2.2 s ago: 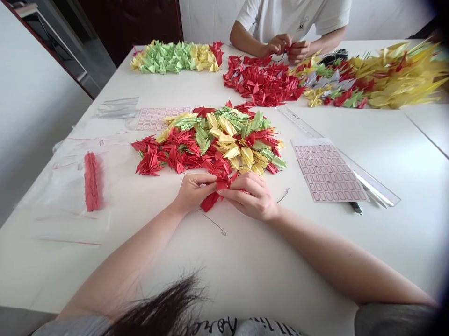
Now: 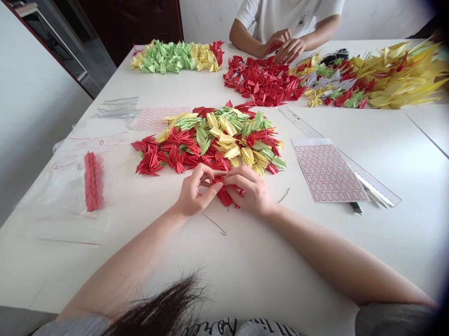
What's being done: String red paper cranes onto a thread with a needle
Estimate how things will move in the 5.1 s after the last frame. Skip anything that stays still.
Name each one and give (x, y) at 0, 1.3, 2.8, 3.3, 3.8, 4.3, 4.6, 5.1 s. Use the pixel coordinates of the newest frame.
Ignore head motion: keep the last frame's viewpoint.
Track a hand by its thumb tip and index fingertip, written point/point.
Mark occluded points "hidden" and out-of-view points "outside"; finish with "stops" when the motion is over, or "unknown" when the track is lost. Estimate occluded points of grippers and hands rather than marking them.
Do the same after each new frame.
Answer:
long wire needle: (215, 224) (215, 224) (215, 224) (215, 224) (215, 224) (204, 222) (210, 231) (213, 235)
left hand: (222, 182)/(212, 181) (220, 182)/(225, 168) (226, 188)/(229, 173) (224, 183)/(227, 172) (223, 182)/(225, 172) (219, 178)/(220, 167) stops
right hand: (227, 182)/(224, 187) (227, 181)/(222, 182) (228, 180)/(224, 183) (228, 181)/(223, 181) (228, 180)/(226, 181) (227, 231)/(216, 232) (233, 230)/(224, 233) (233, 225)/(230, 234)

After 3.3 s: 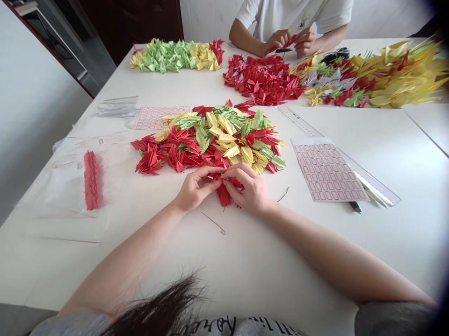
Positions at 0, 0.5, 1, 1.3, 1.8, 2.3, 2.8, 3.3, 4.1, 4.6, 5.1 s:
string of red paper cranes: (226, 189) (226, 189) (229, 186) (230, 185) (230, 185) (230, 184) (230, 184) (226, 178) (224, 177) stops
long wire needle: (214, 223) (214, 223) (203, 221) (209, 230) (212, 234) (207, 221) (205, 221) (215, 198) (217, 191) (215, 191) (214, 193)
left hand: (223, 182)/(226, 171) (222, 181)/(224, 171) (219, 177)/(219, 166) (220, 178)/(222, 168) (221, 179)/(222, 166) (221, 179)/(222, 166) (220, 179)/(221, 166) (220, 178)/(217, 160) (219, 180)/(221, 163) (218, 179)/(222, 163) (207, 170)/(207, 152)
right hand: (227, 180)/(222, 180) (228, 179)/(225, 180) (226, 230)/(215, 231) (232, 229)/(223, 232) (233, 224)/(229, 233) (228, 218)/(224, 225) (227, 219)/(223, 227) (216, 201)/(223, 214) (215, 194)/(223, 209) (215, 194)/(223, 208) (219, 197)/(226, 205)

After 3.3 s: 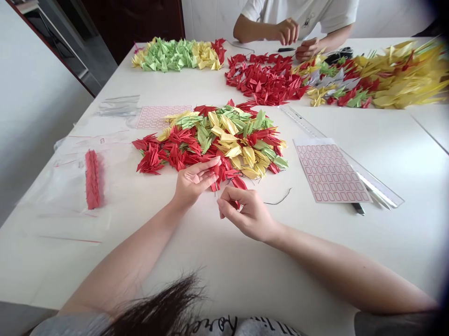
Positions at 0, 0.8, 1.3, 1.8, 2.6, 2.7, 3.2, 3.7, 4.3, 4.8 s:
string of red paper cranes: (228, 178) (226, 177) (226, 177) (224, 180) (218, 182) (218, 182) (218, 182) (218, 182) (218, 181) (223, 184)
long wire needle: (217, 199) (219, 191) (217, 192) (216, 194) (215, 189) (215, 189) (214, 191) (214, 191) (213, 192) (202, 220)
left hand: (222, 179)/(219, 160) (221, 180)/(223, 163) (220, 179)/(224, 163) (209, 170)/(209, 152) (212, 172)/(223, 168) (212, 172)/(222, 169) (213, 172)/(222, 169) (213, 171)/(221, 169) (211, 169)/(218, 167) (214, 169)/(214, 165)
right hand: (218, 201)/(225, 215) (217, 194)/(225, 209) (217, 195)/(225, 209) (221, 197)/(227, 206) (220, 193)/(220, 197) (219, 194)/(220, 197) (216, 197)/(221, 199) (216, 197)/(219, 199) (216, 197)/(220, 199) (210, 222)/(220, 229)

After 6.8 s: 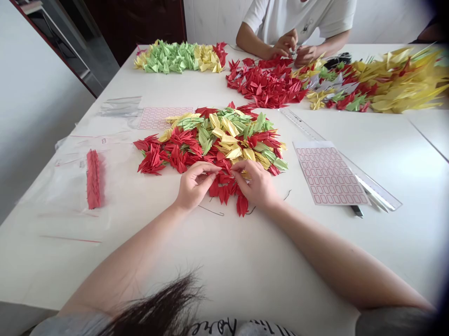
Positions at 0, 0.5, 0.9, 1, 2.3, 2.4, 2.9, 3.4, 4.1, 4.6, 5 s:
left hand: (217, 174)/(221, 171) (213, 178)/(224, 170) (224, 187)/(236, 174) (224, 189)/(237, 176) (225, 183)/(224, 183) (224, 182)/(223, 183) (226, 181)/(217, 189) (217, 172)/(219, 184) (223, 178)/(219, 185) (226, 181)/(220, 185) (224, 177)/(217, 183)
right hand: (234, 171)/(233, 173) (235, 174)/(233, 174) (239, 175)/(238, 176) (240, 176)/(238, 177) (231, 181)/(233, 188) (230, 182)/(232, 189) (227, 186)/(229, 192) (229, 182)/(232, 189) (224, 186)/(231, 188) (228, 183)/(229, 184) (306, 166)/(334, 150)

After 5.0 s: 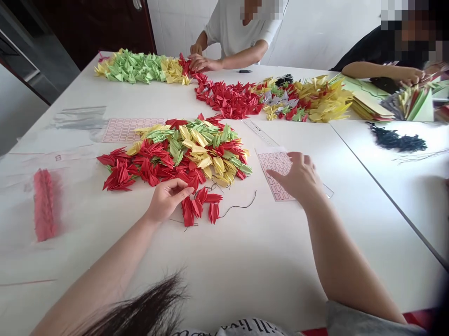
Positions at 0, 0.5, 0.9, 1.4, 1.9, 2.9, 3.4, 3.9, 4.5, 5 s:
string of red paper cranes: (199, 203) (199, 203) (198, 202) (198, 201) (198, 201) (195, 207) (194, 211) (192, 202) (192, 199) (197, 197)
sheet of red-bordered labels: (277, 175) (295, 164) (325, 169) (316, 170) (295, 176) stops
left hand: (195, 188)/(190, 194) (197, 191)/(192, 194) (196, 186)/(190, 191) (191, 187)/(188, 181) (189, 183)/(188, 183) (198, 198)/(198, 194) (201, 200)/(195, 207) (190, 187)/(192, 196) (191, 186)/(190, 192) (198, 195)/(196, 187)
right hand: (266, 170)/(285, 156) (312, 171)/(320, 174) (349, 173)/(350, 181) (339, 176)/(343, 179) (331, 181)/(336, 179) (199, 189)/(210, 197) (194, 192)/(207, 201) (196, 194)/(199, 193) (205, 190)/(202, 198) (195, 191)/(200, 189)

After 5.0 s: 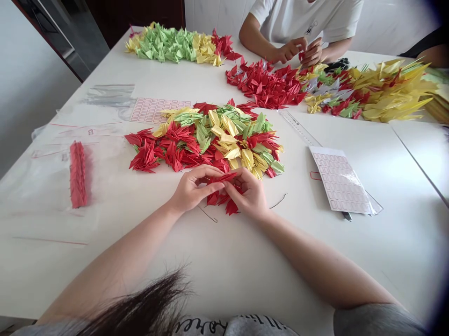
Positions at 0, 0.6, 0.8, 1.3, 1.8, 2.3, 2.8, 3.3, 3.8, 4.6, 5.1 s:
left hand: (226, 186)/(223, 178) (227, 191)/(222, 185) (226, 192)/(226, 184) (229, 191)/(217, 193) (228, 190)/(216, 194) (228, 190)/(218, 193) (227, 189)/(216, 194) (230, 198)/(221, 194) (227, 197)/(219, 195) (217, 168)/(216, 192) (218, 169)/(220, 192)
right hand: (222, 181)/(226, 181) (238, 174)/(236, 181) (238, 173)/(236, 181) (234, 178)/(234, 186) (235, 179)/(233, 185) (234, 178)/(235, 188) (229, 182)/(227, 183) (236, 177)/(232, 176) (238, 173)/(235, 175) (230, 176)/(230, 166) (232, 173)/(226, 171)

